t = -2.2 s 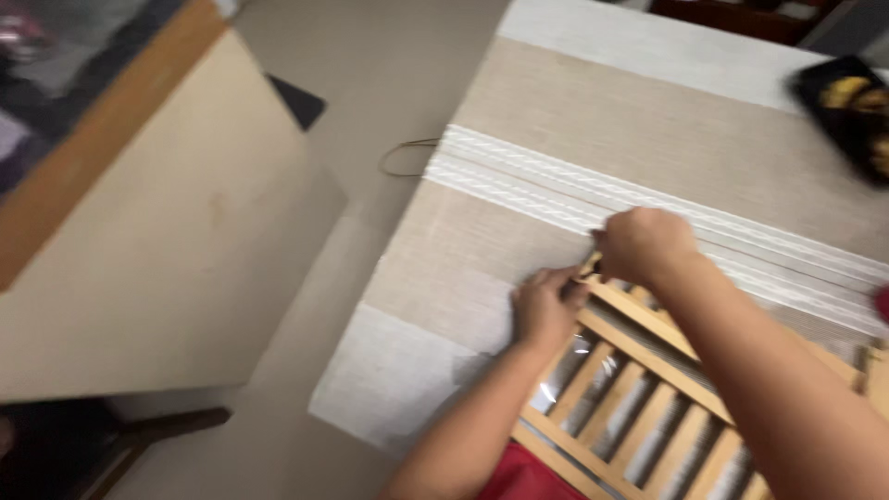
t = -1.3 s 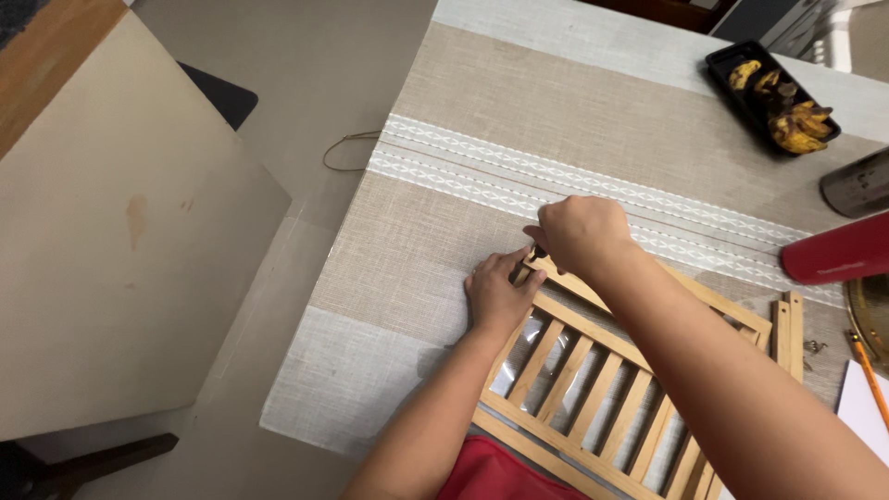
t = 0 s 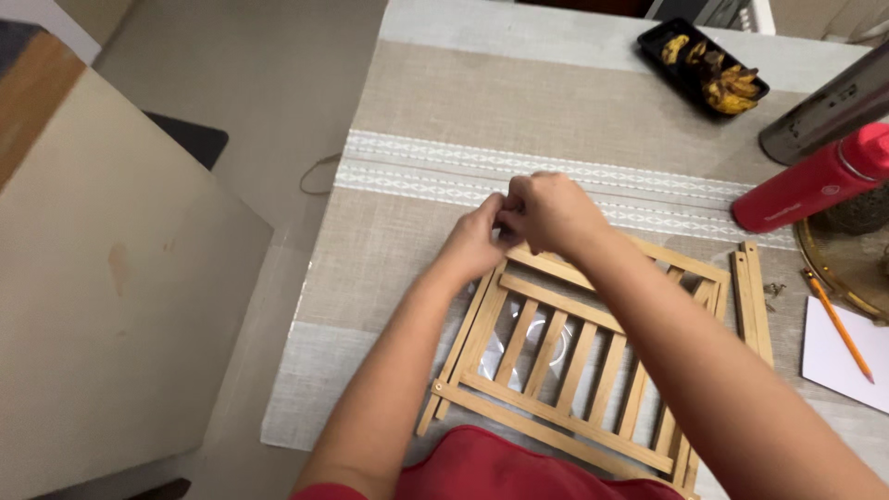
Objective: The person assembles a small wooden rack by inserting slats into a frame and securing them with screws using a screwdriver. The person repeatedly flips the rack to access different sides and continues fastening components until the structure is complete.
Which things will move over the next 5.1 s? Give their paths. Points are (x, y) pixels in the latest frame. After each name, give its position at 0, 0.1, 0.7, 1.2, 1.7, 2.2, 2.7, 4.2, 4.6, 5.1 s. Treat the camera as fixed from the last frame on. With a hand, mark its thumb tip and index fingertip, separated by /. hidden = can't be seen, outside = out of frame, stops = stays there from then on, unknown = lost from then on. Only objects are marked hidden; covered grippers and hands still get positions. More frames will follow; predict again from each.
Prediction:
black-handled screwdriver: (506, 217) (503, 213) (500, 211) (509, 213) (503, 221) (507, 220) (500, 222) (832, 376) (815, 370) (815, 372)
left hand: (521, 233)/(510, 212) (515, 228)/(508, 205) (510, 229)/(510, 185) (517, 230)/(507, 214) (511, 230)/(510, 213) (498, 228)/(507, 194) (501, 235)/(508, 213) (605, 344)/(602, 321) (587, 334)/(582, 313) (590, 332)/(572, 307)
right hand: (498, 215)/(514, 210) (494, 214)/(508, 208) (494, 214)/(513, 205) (516, 239)/(501, 198) (501, 214)/(515, 209) (506, 222)/(518, 210) (496, 228)/(517, 219) (834, 402)/(839, 415) (807, 401)/(827, 404) (698, 373)/(732, 356)

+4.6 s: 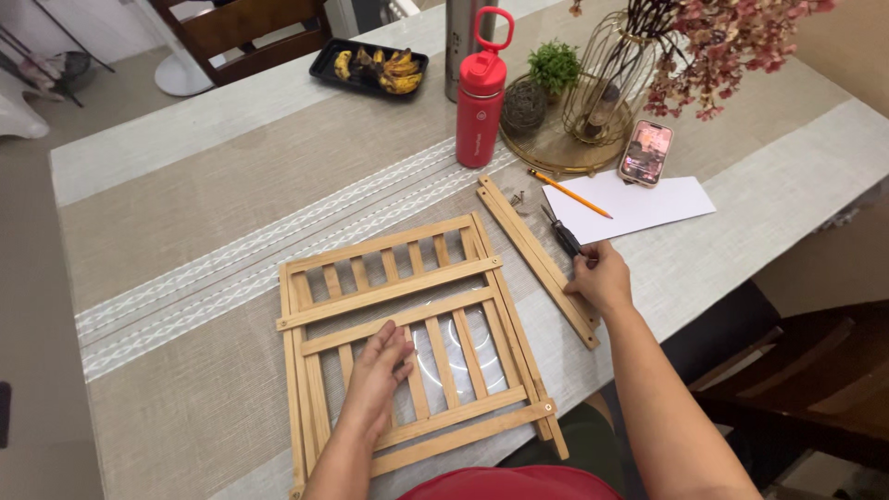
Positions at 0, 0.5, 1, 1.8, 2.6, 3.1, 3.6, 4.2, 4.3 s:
wooden slatted rack: (408, 347) (411, 347) (401, 342) (361, 202) (243, 236) (249, 285) (279, 303) (375, 255) (447, 251)
left hand: (396, 341)/(392, 323) (395, 339)/(381, 325) (376, 331)/(357, 323) (314, 199)/(303, 186) (249, 242)/(274, 211) (258, 268)/(291, 250) (273, 291)/(320, 273) (338, 287)/(376, 256) (407, 255)/(431, 241)
right hand: (572, 263)/(584, 255) (496, 302)/(511, 270) (483, 264)/(483, 269) (450, 269)/(476, 237) (350, 422)/(334, 369) (380, 318)/(371, 297) (407, 316)/(396, 313) (431, 262)/(393, 279) (441, 257)/(399, 275)

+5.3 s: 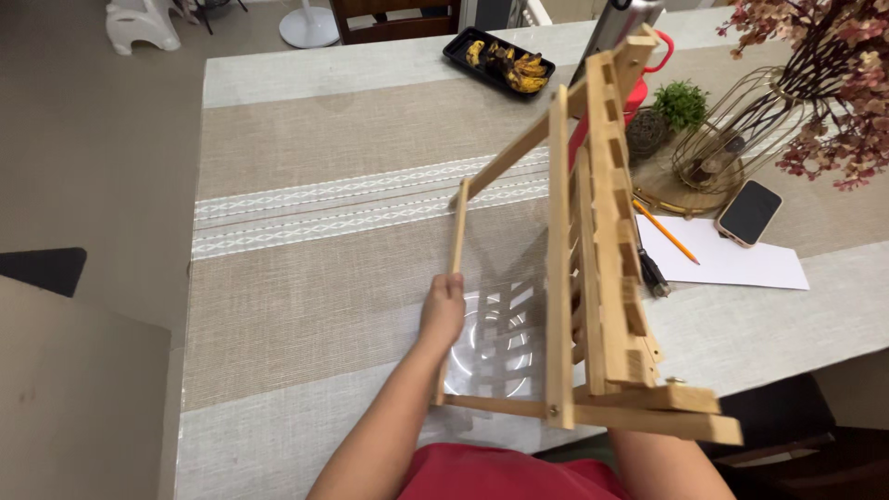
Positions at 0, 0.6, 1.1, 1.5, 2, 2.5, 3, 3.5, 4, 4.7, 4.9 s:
wooden slatted rack: (576, 257) (569, 250) (542, 244) (521, 247) (523, 246) (529, 255) (568, 269) (523, 249) (534, 243) stops
left hand: (457, 274)/(457, 284) (536, 223)/(532, 210) (563, 244)/(582, 252) (581, 255)/(573, 222) (513, 262)/(515, 241) (436, 253)/(446, 257) (469, 274)/(471, 275) (443, 249)/(451, 255) (521, 177)/(548, 182) (507, 181)/(542, 199) (509, 188)/(541, 201)
right hand: (590, 259)/(554, 267) (582, 241)/(561, 231) (561, 238)/(555, 221) (571, 256)/(554, 259) (560, 264)/(546, 263) (538, 262)/(527, 264) (532, 288)/(529, 283) (528, 266)/(531, 265) (627, 224)/(585, 200) (563, 193)/(559, 186) (590, 176)/(557, 179)

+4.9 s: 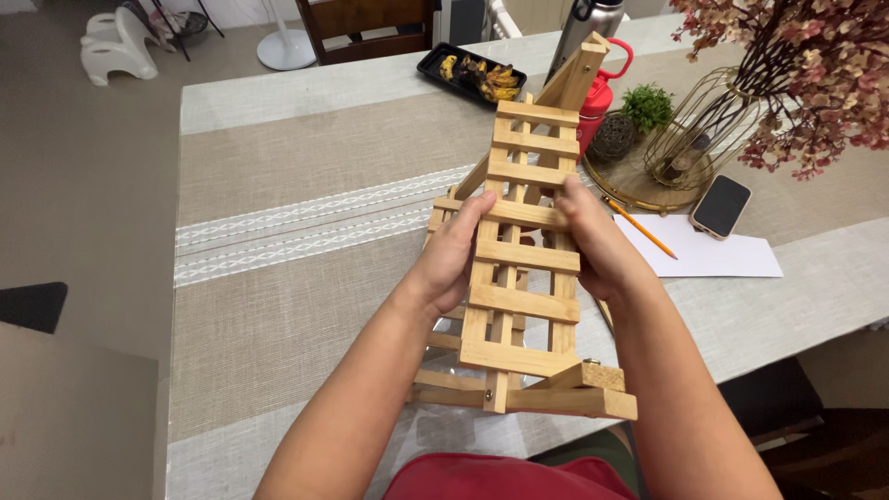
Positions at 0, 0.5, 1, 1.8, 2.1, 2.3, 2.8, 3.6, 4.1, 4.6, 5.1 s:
wooden slatted rack: (521, 253) (518, 252) (509, 251) (428, 204) (434, 204) (433, 205) (428, 213) (434, 274) (450, 306) (455, 309) (447, 303)
left hand: (490, 195)/(522, 206) (491, 215)/(526, 225) (473, 441)/(499, 361) (366, 375)/(297, 288) (402, 344)/(304, 288) (404, 337)/(309, 285) (356, 311)/(285, 273) (343, 308)/(327, 315) (365, 314)/(345, 340) (376, 331)/(350, 335) (368, 322)/(351, 324)
right hand: (567, 179)/(537, 183) (580, 187)/(541, 187) (586, 227)/(563, 206) (538, 211)/(554, 179) (509, 203)/(517, 183) (502, 207)/(508, 204) (498, 227)/(502, 212) (552, 294)/(556, 284) (552, 323)/(574, 315) (553, 332)/(578, 288) (547, 331)/(561, 305)

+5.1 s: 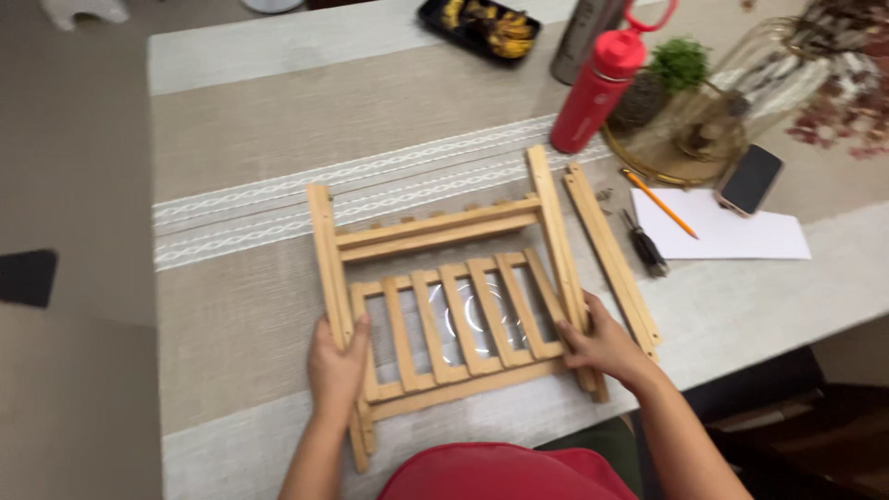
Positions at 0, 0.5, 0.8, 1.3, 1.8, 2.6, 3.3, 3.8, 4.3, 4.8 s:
wooden slat with end holes: (615, 253) (615, 253) (615, 253) (615, 253) (614, 240) (614, 247) (456, 319) (453, 307) (461, 302) (461, 302)
left hand: (365, 317)/(347, 317) (360, 299)/(339, 295) (362, 298)/(316, 279) (468, 310)/(438, 264) (479, 319)/(453, 278) (480, 320)/(454, 277) (504, 392)/(501, 375) (477, 376)/(479, 368) (477, 355)/(481, 345) (492, 342)/(498, 327)
right hand: (558, 326)/(573, 294) (550, 313)/(572, 282) (550, 313)/(575, 283) (515, 299)/(533, 241) (607, 246)/(615, 232) (598, 270)/(610, 249) (471, 342)/(442, 315) (468, 315)/(445, 298) (620, 254)/(616, 236) (617, 220)/(607, 207)

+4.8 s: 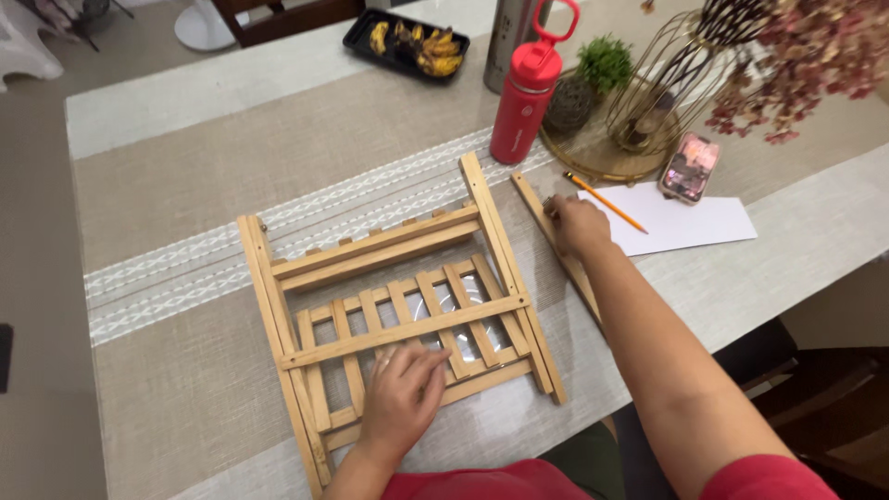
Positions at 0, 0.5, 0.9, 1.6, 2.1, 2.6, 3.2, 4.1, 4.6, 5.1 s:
wooden slat with end holes: (403, 332) (406, 333) (407, 334) (402, 333) (389, 346) (393, 345) (394, 334) (396, 307) (404, 329) (401, 334)
small metal screw: hidden (571, 256) (523, 291) (530, 285) (540, 260) (544, 253) (515, 291) (510, 279) (511, 287) (516, 290)
left hand: (439, 370)/(444, 354) (460, 327)/(462, 306) (461, 328)/(463, 303) (460, 328)/(460, 303) (447, 333)/(444, 309) (454, 331)/(451, 307) (459, 326)/(460, 304) (458, 306)/(458, 290) (495, 311)/(487, 287) (520, 297)/(516, 289)
right hand: (560, 224)/(549, 213) (552, 259)/(547, 248) (528, 297)/(528, 283) (539, 289)/(537, 278) (546, 273)/(540, 257) (542, 267)/(538, 257) (523, 296)/(513, 284) (525, 298)/(509, 280) (525, 302)/(511, 286) (553, 290)/(540, 272)

